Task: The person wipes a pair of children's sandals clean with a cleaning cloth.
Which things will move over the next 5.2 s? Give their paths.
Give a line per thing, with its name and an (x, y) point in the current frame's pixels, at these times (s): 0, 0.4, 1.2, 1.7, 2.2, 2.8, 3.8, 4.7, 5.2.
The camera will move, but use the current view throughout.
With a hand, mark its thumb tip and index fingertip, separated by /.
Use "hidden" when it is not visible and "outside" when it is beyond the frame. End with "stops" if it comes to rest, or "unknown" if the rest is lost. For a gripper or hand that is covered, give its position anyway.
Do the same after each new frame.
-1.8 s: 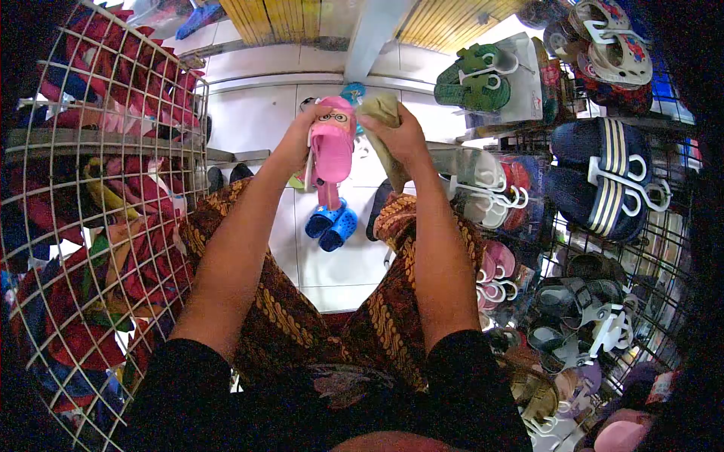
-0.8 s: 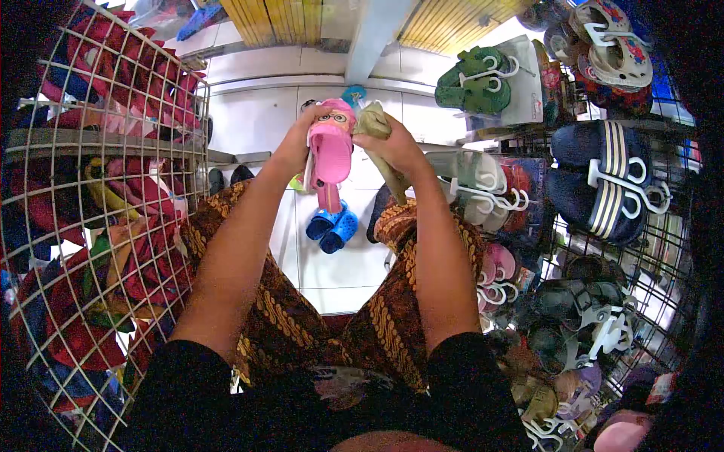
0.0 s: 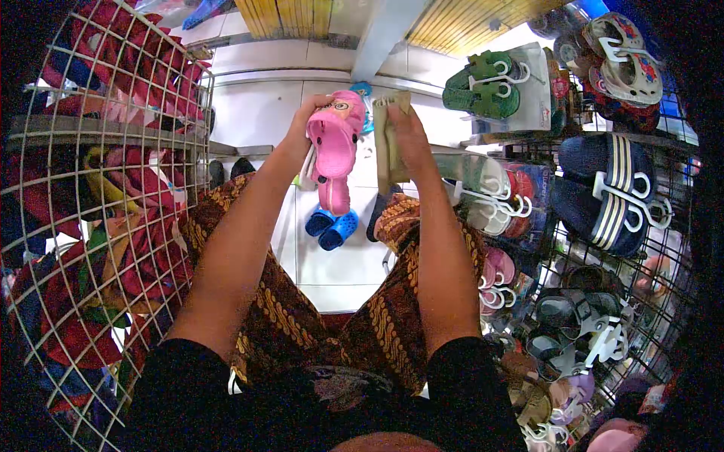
pair of pink children's sandals on a white hanger: (335, 145) (336, 145) (339, 141) (338, 167) (398, 328) (397, 337) (394, 364) (393, 337) (411, 322)
khaki cleaning cloth: (390, 133) (384, 137) (400, 134) (415, 193) (434, 397) (405, 382) (465, 383) (460, 376) (413, 371)
left hand: (326, 95)/(349, 107) (331, 100)/(351, 111) (332, 97)/(351, 107) (328, 113)/(343, 133) (426, 294)/(428, 290) (416, 309)/(425, 302) (420, 355)/(412, 331) (407, 316)/(409, 306) (406, 297)/(419, 298)
right hand: (386, 107)/(382, 106) (369, 125)/(373, 119) (391, 110)/(397, 108) (425, 152)/(399, 155) (433, 407)/(430, 370) (408, 398)/(417, 374) (450, 383)/(469, 366) (451, 374)/(463, 358) (412, 378)/(419, 361)

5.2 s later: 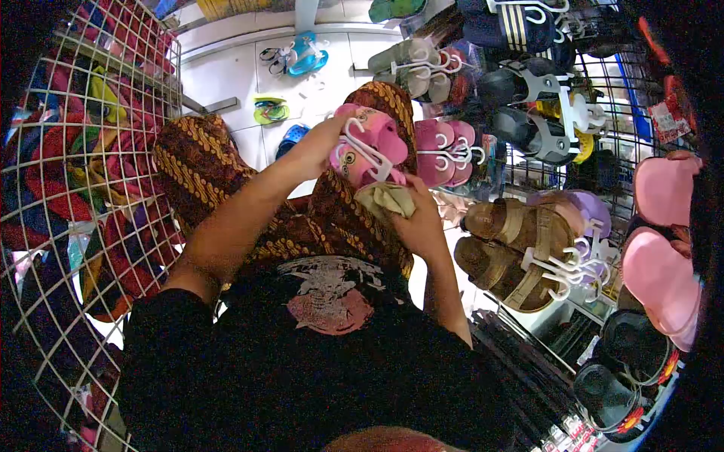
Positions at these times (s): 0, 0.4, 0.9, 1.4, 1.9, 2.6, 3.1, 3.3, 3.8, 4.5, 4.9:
pair of pink children's sandals on a white hanger: (366, 146) (379, 147) (379, 151) (370, 148) (369, 152) (369, 154) (357, 158) (355, 159) (352, 164) stops
khaki cleaning cloth: (386, 201) (409, 199) (415, 199) (412, 193) (413, 201) (419, 194) (406, 192) (399, 193) (390, 182) (370, 173) (395, 174)
left hand: (350, 112)/(367, 123) (355, 128)/(345, 122) (361, 124)/(362, 117) (350, 116)/(353, 103) (341, 117)/(345, 112) (346, 117)/(344, 113) (355, 116)/(357, 122) (354, 116)/(349, 121) (355, 118)/(342, 126) (351, 109)/(337, 111) (338, 158)/(351, 127)
right hand: (389, 211)/(389, 186) (403, 197)/(406, 184) (406, 198)/(420, 169) (404, 193)/(410, 173) (405, 199)/(408, 181) (415, 178)/(412, 183) (397, 185)/(400, 184) (394, 186)/(401, 187) (389, 184)/(396, 172) (372, 184)/(376, 160) (387, 172)/(391, 161)

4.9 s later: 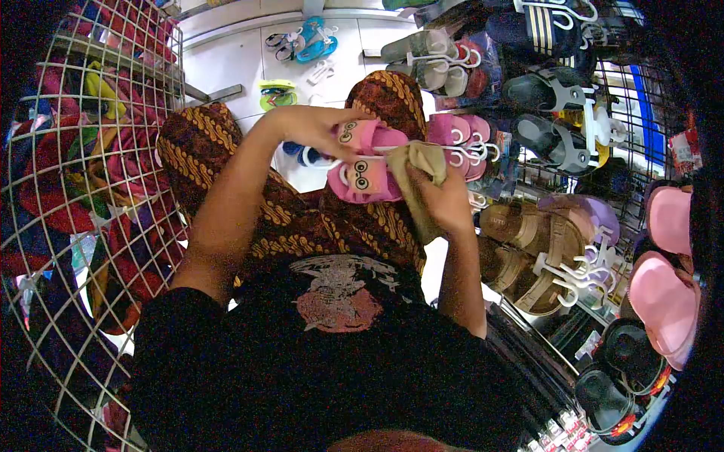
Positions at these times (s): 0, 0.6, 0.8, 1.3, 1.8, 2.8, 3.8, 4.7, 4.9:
pair of pink children's sandals on a white hanger: (366, 159) (381, 152) (375, 154) (372, 156) (382, 152) (389, 145) (399, 150) (389, 144) (389, 143)
khaki cleaning cloth: (416, 175) (422, 190) (409, 195) (416, 182) (440, 185) (454, 181) (439, 184) (437, 181) (440, 164)
left hand: (358, 157)/(369, 123) (380, 141)/(377, 110) (378, 147)/(376, 112) (385, 150)/(381, 109) (375, 188)/(397, 108) (390, 176)/(395, 101) (389, 190)/(409, 128) (394, 178)/(415, 144) (397, 181)/(413, 145)
right hand: (409, 173)/(412, 161) (417, 186)/(422, 164) (410, 194)/(411, 171) (411, 181)/(412, 170) (430, 190)/(450, 167) (442, 189)/(458, 168) (425, 188)/(445, 179) (424, 186)/(435, 169) (433, 173)/(453, 164)

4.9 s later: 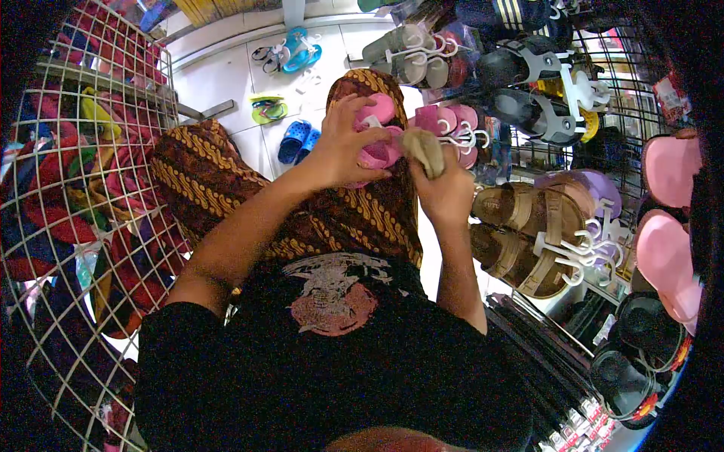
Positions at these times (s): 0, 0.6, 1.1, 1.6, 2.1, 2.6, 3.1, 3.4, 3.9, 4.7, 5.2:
pair of pink children's sandals on a white hanger: (368, 137) (362, 138) (339, 148) (334, 140) (341, 137) (333, 130) (336, 133) (337, 133) (343, 127) (360, 155) (308, 101)
khaki cleaning cloth: (422, 151) (409, 144) (406, 145) (412, 136) (372, 160) (396, 137) (396, 131) (397, 129) (403, 129) (418, 147) (391, 141)
left hand: (381, 173)/(391, 135) (378, 160)/(377, 119) (335, 96)/(367, 101) (325, 105)/(345, 112) (323, 91)/(358, 88) (317, 98)/(358, 97) (309, 96)/(350, 93) (310, 94)/(348, 86) (320, 93)/(351, 90) (347, 142)/(370, 124) (352, 113)/(353, 86)
right hand: (415, 161)/(435, 150) (405, 148)/(431, 133) (386, 146)/(408, 126) (408, 132)/(434, 109) (372, 161)/(399, 122) (376, 147)/(403, 116) (379, 141)/(405, 112) (380, 137)/(408, 107) (391, 134)/(422, 104) (404, 146)/(430, 114) (378, 139)/(406, 109)

